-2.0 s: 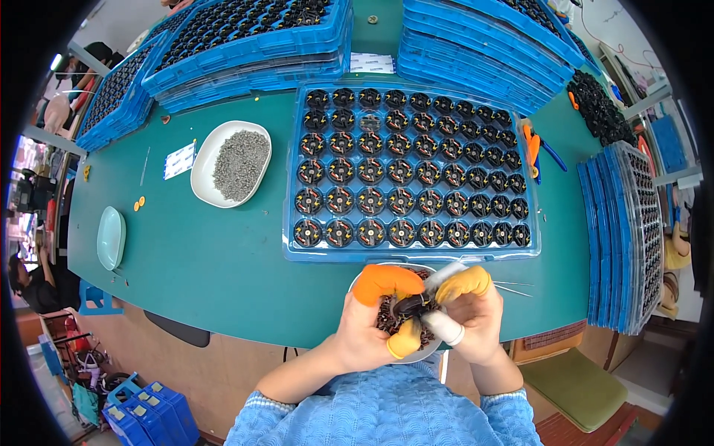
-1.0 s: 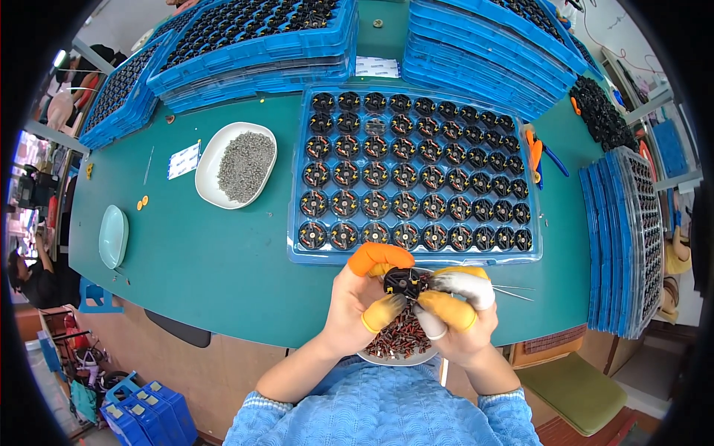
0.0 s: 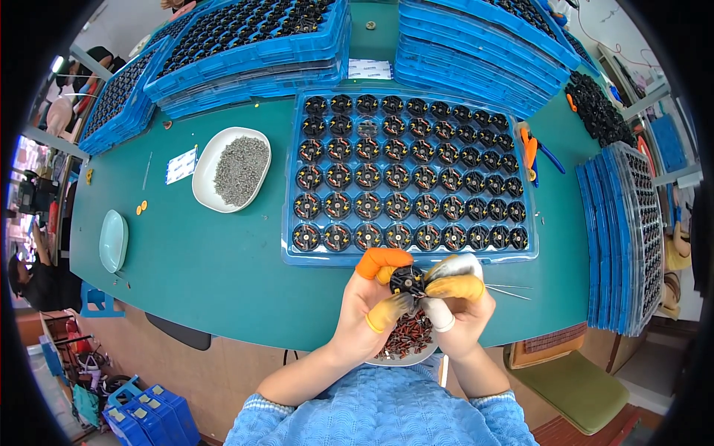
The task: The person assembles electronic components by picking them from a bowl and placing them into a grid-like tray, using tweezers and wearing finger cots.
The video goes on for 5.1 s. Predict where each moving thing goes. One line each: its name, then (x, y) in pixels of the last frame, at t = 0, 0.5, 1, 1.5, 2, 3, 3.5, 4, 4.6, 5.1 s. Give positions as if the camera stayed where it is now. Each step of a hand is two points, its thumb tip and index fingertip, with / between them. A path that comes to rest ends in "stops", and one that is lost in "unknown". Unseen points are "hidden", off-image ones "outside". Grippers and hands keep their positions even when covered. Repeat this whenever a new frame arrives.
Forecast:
round black plastic motor end cap: (407, 281) (413, 285) (415, 303) (353, 237) (357, 118) (367, 126) (367, 126) (381, 189) (401, 303) (405, 300)
left hand: (406, 301)/(405, 260) (411, 312)/(410, 260) (408, 329)/(411, 286) (371, 251)/(365, 212) (363, 128)/(351, 108) (338, 124)/(323, 100) (335, 131)/(330, 109) (368, 127)/(347, 110) (396, 318)/(404, 283) (397, 319)/(407, 266)
right hand: (420, 298)/(431, 289) (424, 310)/(425, 302) (417, 322)/(442, 280) (397, 321)/(399, 306) (393, 331)/(390, 321) (389, 326)/(387, 311) (409, 327)/(410, 317) (418, 310)/(421, 296) (429, 322)/(432, 307) (423, 323)/(430, 308)

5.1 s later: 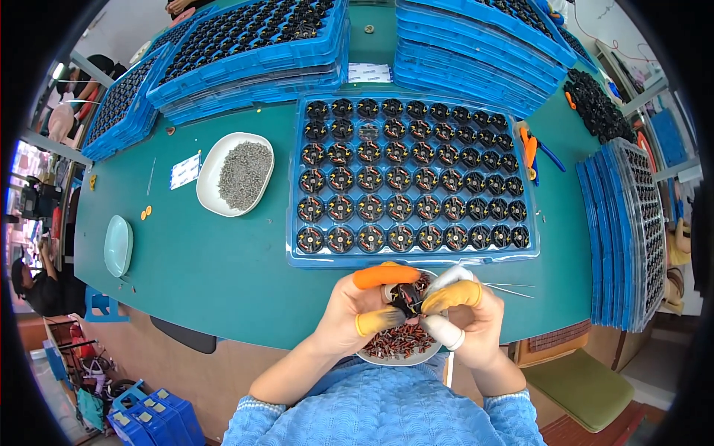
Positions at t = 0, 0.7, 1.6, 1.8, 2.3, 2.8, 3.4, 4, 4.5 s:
round black plastic motor end cap: (407, 299) (401, 292) (407, 296) (405, 293) (401, 296) (407, 305) (406, 297) (402, 288) (401, 281)
left hand: (400, 317)/(409, 265) (401, 314)/(400, 273) (401, 322)/(405, 277) (400, 321)/(404, 272) (405, 316)/(408, 280) (419, 330)/(411, 297) (407, 322)/(409, 280) (400, 307)/(398, 267) (403, 297)/(391, 258)
right hand: (425, 322)/(432, 306) (417, 318)/(421, 305) (420, 321)/(419, 304) (419, 318)/(415, 306) (410, 321)/(422, 308) (419, 328)/(436, 297) (419, 321)/(433, 287) (399, 320)/(408, 312) (413, 302)/(427, 291)

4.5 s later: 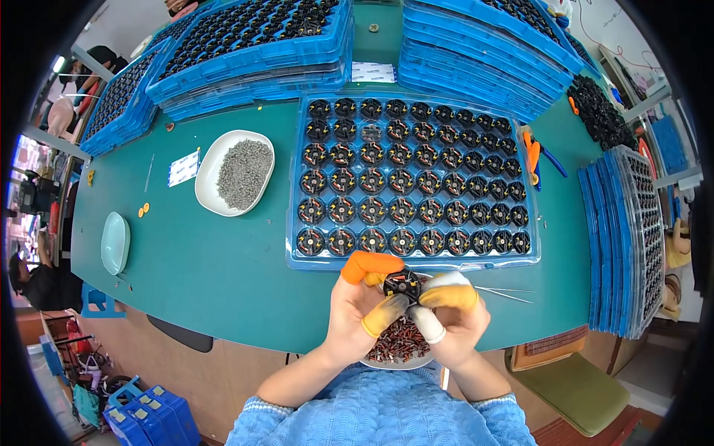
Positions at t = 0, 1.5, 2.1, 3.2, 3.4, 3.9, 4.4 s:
round black plastic motor end cap: (403, 287) (411, 295) (385, 282) (405, 306) (409, 302) (363, 136) (373, 129)
metal tweezers: (507, 293) (507, 293) (507, 293) (463, 311) (499, 290) (511, 302) (511, 302)
left hand: (405, 303)/(394, 263) (407, 315)/(410, 275) (390, 310)/(388, 255) (405, 331)/(408, 288) (402, 325)/(413, 282) (365, 151)/(353, 124) (346, 136)/(329, 117)
right hand: (415, 308)/(429, 297) (418, 311)/(434, 275) (488, 293)/(492, 283) (466, 308)/(461, 306) (503, 295)/(504, 286) (390, 333)/(383, 320) (400, 333)/(404, 325)

